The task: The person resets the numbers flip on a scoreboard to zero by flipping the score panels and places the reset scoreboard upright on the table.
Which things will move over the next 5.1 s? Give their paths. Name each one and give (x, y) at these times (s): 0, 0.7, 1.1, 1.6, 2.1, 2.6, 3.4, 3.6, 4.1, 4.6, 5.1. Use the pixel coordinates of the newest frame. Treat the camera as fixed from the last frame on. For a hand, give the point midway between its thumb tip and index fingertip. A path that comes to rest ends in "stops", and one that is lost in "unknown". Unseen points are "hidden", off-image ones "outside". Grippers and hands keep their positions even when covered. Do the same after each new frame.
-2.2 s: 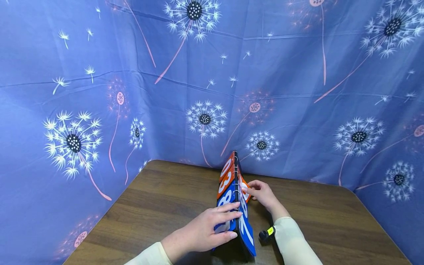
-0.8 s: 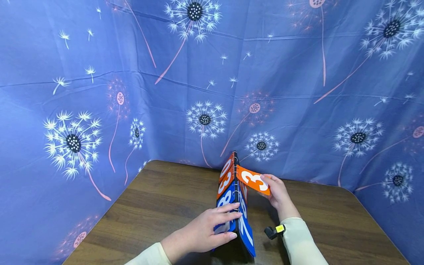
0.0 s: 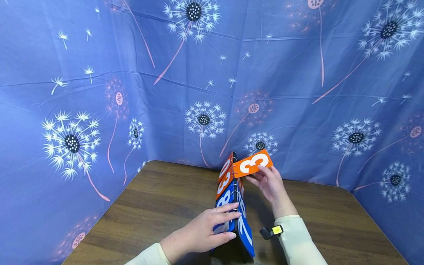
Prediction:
orange number card 3/2: (252, 163) (237, 153) (216, 159) (213, 173) (219, 182) (222, 186) (224, 183) stops
right hand: (263, 162) (238, 156) (223, 165) (225, 176) (227, 181) (229, 185) (243, 160) (246, 172) (246, 184) (251, 189) (255, 185)

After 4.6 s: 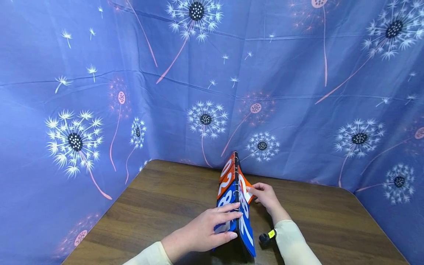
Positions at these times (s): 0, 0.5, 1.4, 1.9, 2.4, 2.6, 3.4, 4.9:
orange number card 2/1: (245, 188) (246, 185) (256, 171) (254, 165) (249, 157) (241, 153) (215, 166) (226, 181)
right hand: (253, 189) (257, 185) (274, 166) (262, 163) (248, 160) (240, 160) (228, 174) (243, 163)

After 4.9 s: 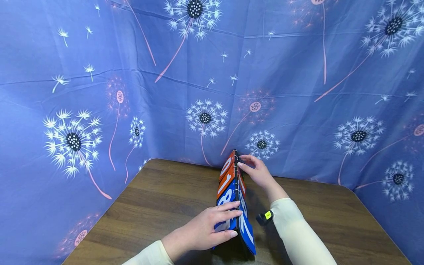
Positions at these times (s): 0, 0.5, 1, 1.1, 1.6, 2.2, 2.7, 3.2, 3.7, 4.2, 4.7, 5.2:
orange number card 1/0: (242, 185) (242, 185) (241, 185) (242, 185) (245, 183) (253, 176) (254, 167) (253, 161) (242, 153) (221, 153) (217, 176) (221, 182)
right hand: (243, 162) (245, 182) (246, 185) (246, 185) (256, 186) (270, 172) (270, 163) (261, 159) (244, 155) (226, 162) (228, 177) (230, 182)

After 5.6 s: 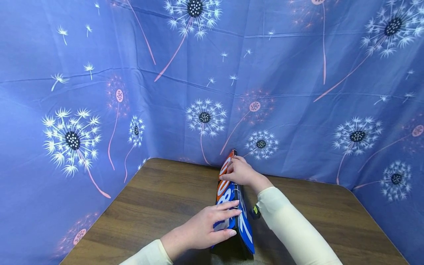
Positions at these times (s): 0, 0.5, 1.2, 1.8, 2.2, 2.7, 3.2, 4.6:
blue number card 8/7: (242, 204) (242, 204) (242, 204) (242, 204) (241, 203) (244, 202) (249, 201) (259, 184)
left hand: (242, 225) (243, 224) (234, 173) (244, 165) (246, 169) (246, 170) (246, 170) (240, 168)
right hand: (228, 180) (228, 173) (248, 183) (248, 201) (246, 203) (249, 205) (255, 201) (275, 177)

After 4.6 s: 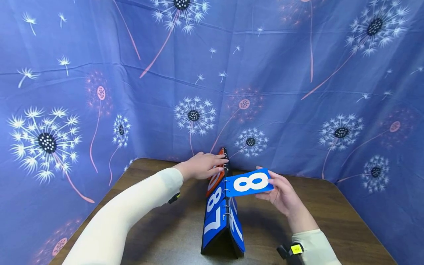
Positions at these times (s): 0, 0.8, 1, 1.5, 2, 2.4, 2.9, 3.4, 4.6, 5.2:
blue number card 8/7: (250, 183) (208, 176) (204, 182) (203, 202) (212, 200) (215, 196) stops
blue number card 7/6: (233, 206) (233, 206) (233, 206) (233, 206) (233, 206) (233, 206) (233, 201) (236, 203) (247, 195) (249, 181)
right hand: (266, 175) (218, 182) (216, 187) (214, 201) (210, 203) (228, 181) (237, 199) (241, 203) (260, 189) (265, 173)

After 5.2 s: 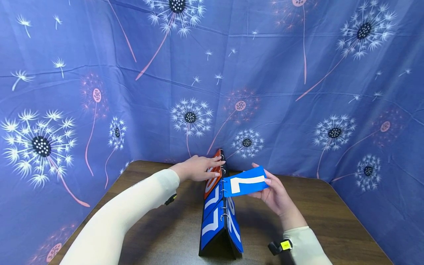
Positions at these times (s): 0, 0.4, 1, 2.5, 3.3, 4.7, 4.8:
blue number card 7/6: (246, 182) (244, 180) (211, 173) (209, 203) (212, 199) stops
right hand: (262, 173) (251, 173) (221, 179) (215, 204) (233, 183) (237, 200) (238, 201)

